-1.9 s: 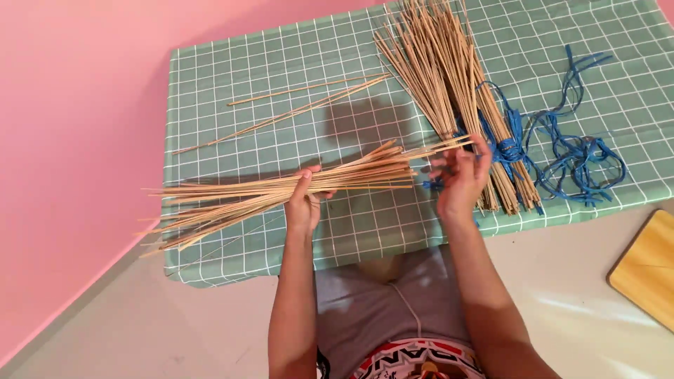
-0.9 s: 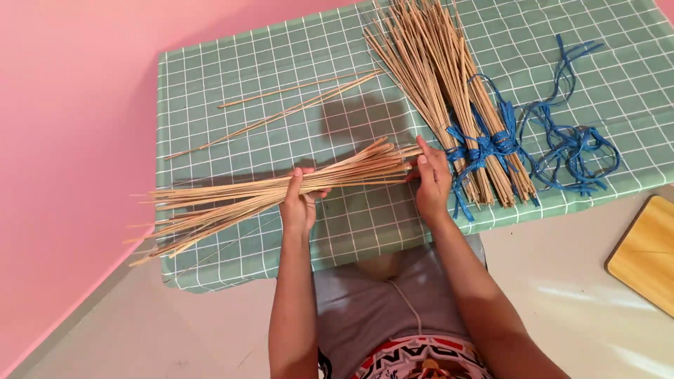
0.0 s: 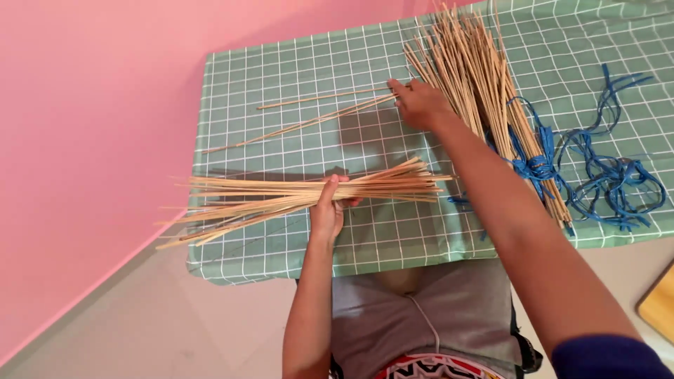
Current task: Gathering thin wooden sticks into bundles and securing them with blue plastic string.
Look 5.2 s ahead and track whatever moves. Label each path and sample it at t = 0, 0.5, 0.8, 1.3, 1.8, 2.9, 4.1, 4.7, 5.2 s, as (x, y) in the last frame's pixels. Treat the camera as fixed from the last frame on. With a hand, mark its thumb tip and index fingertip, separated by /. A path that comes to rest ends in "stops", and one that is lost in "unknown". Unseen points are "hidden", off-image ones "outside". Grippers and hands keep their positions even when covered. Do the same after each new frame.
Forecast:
bundle of thin wooden sticks: (311, 195) (312, 192) (310, 191) (309, 193) (310, 193) (306, 199) (321, 200) stops
few loose thin wooden sticks: (313, 120) (314, 122) (306, 122) (302, 133) (305, 143) hidden hidden hidden hidden
left hand: (333, 176)/(344, 179) (334, 175)/(344, 178) (333, 175)/(341, 177) (330, 175)/(341, 177) (330, 177)/(342, 179) (332, 177)/(339, 171) (348, 186)/(357, 180) (357, 194)/(368, 185) (356, 186)/(361, 171)
right hand: (398, 102)/(390, 85) (396, 104)/(393, 88) (398, 108)/(396, 107) (396, 125)/(394, 116) (401, 134)/(393, 131) (374, 173)/(380, 174) (435, 153)/(434, 151) (493, 173)/(443, 172) (486, 140)/(445, 150)

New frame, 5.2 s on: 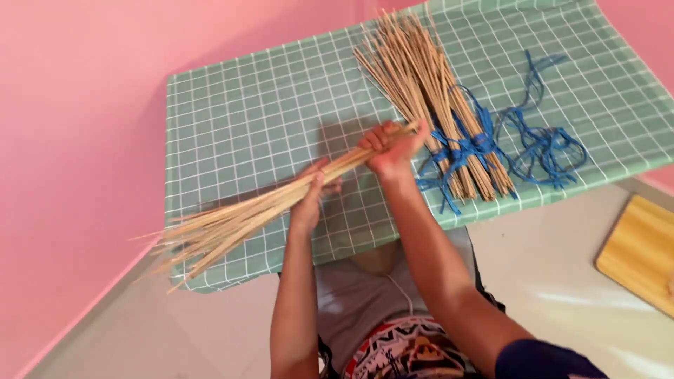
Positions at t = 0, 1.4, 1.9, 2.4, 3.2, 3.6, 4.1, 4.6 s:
bundle of thin wooden sticks: (290, 194) (329, 170) (317, 174) (308, 176) (320, 182) (321, 181) (304, 192) (310, 194)
left hand: (320, 174)/(324, 160) (302, 161)/(305, 179) (297, 164)/(299, 184) (312, 159)/(313, 183) (300, 173)/(307, 191) (314, 169)/(340, 157) (332, 172)/(350, 171) (328, 174)/(334, 173)
right hand: (429, 117)/(396, 130) (503, 141)/(459, 150) (498, 139)/(453, 135) (488, 137)/(451, 144) (469, 138)/(439, 151) (468, 136)/(443, 151) (443, 144)/(424, 158) (434, 139)/(412, 153)

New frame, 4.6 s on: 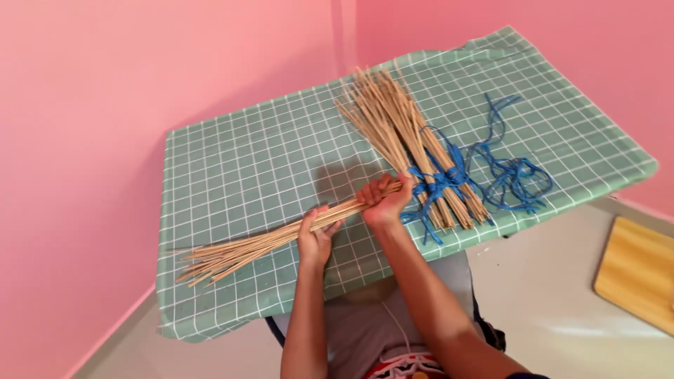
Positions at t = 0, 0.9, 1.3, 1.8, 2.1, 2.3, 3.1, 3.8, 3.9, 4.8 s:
bundle of thin wooden sticks: (295, 231) (291, 230) (291, 230) (289, 234) (291, 233) (291, 234) (299, 227) (229, 235) (219, 241) (278, 226)
blue plastic string: (494, 124) (500, 121) (493, 106) (457, 34) (407, 50) (379, 50) (337, 174) (319, 202) (283, 225) (333, 206)
left hand: (312, 211)/(318, 210) (307, 209)/(317, 206) (306, 211)/(317, 209) (302, 220)/(309, 214) (303, 221)/(307, 214) (302, 221)/(306, 214) (302, 215)/(317, 212) (210, 228)/(216, 229) (203, 233)/(213, 230) (274, 216)/(286, 208)
right hand: (404, 173)/(386, 187) (479, 133)/(483, 137) (490, 105)/(486, 109) (437, 47)/(440, 46) (415, 10)/(416, 7) (362, 17)/(360, 27) (341, 187)/(341, 190) (381, 177)/(381, 176) (394, 164)/(396, 161) (352, 214)/(354, 222)

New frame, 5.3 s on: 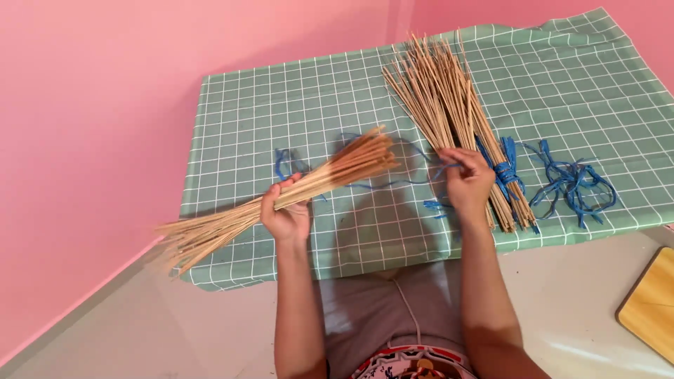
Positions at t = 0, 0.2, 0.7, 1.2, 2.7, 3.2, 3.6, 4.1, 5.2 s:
bundle of thin wooden sticks: (282, 198) (263, 202) (281, 198) (316, 184) (315, 194) (342, 186) (344, 184) (339, 182) (347, 191)
blue plastic string: (379, 185) (397, 141) (357, 218) (349, 181) (383, 204) (381, 162) (376, 159) (373, 159) (399, 178)
left hand: (273, 188)/(285, 183) (263, 187)/(275, 182) (284, 185)/(297, 181) (324, 166)/(336, 164) (315, 181)/(330, 178) (354, 172)/(367, 171) (356, 171)/(368, 171) (353, 169)/(366, 171) (379, 172)/(384, 167)
right hand: (446, 161)/(441, 154) (459, 192)/(438, 168) (389, 153)/(390, 136) (359, 186)/(363, 180) (429, 163)/(426, 138) (401, 162)/(395, 174) (395, 169)/(387, 185) (386, 186)/(385, 172) (426, 166)/(413, 167)

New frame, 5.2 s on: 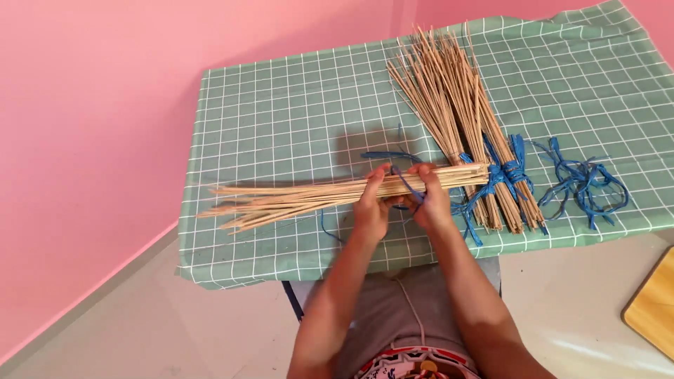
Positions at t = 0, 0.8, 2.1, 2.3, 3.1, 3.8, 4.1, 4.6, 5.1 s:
bundle of thin wooden sticks: (348, 192) (336, 183) (323, 198) (326, 187) (273, 206) (293, 199) (277, 199) (272, 209) (290, 189)
blue plastic string: (400, 179) (382, 193) (398, 175) (378, 166) (394, 170) (392, 179) (368, 176) (386, 179) (364, 167)
left hand: (380, 172)/(384, 168) (378, 167)/(370, 163) (374, 203)/(367, 191) (349, 185)/(339, 176) (340, 161)/(331, 158) (336, 200)/(322, 192) (340, 165)/(330, 163) (368, 197)/(358, 189) (332, 175)/(324, 171)
right hand: (428, 166)/(415, 167) (402, 169)/(404, 170) (419, 128)/(412, 124) (434, 148)/(421, 150) (427, 190)/(428, 171) (443, 133)/(436, 137) (390, 202)/(382, 203) (419, 147)/(420, 150) (412, 176)/(401, 172)

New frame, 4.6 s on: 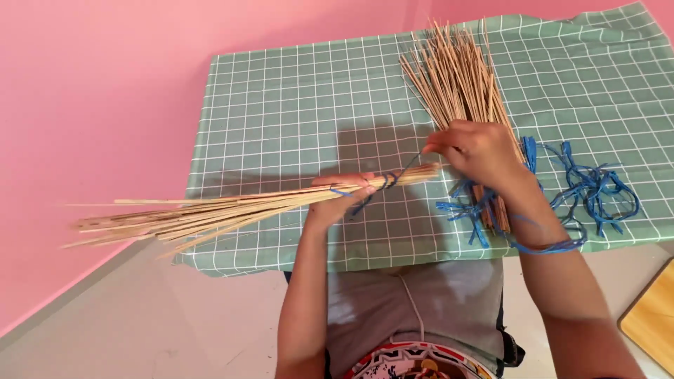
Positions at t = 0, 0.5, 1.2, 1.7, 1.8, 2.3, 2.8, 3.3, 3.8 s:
bundle of thin wooden sticks: (279, 201) (297, 182) (295, 186) (292, 186) (285, 189) (287, 201) (306, 176) (310, 198) (295, 194)
blue plastic string: (396, 177) (374, 163) (382, 180) (388, 166) (388, 178) (386, 164) (378, 148) (394, 197) (387, 175)
left hand: (377, 194)/(367, 186) (340, 170)/(332, 165) (350, 183)/(342, 176) (369, 176)/(359, 170) (369, 186)/(360, 179) (369, 174)/(361, 169) (348, 163)/(339, 160) (362, 203)/(352, 194) (364, 179)/(355, 176)
right hand: (432, 146)/(433, 148) (421, 174)/(411, 170) (421, 151)/(415, 146) (404, 161)/(404, 165) (414, 152)/(418, 157) (405, 200)/(399, 197) (400, 192)/(399, 192) (415, 159)/(414, 156) (403, 174)/(405, 182)

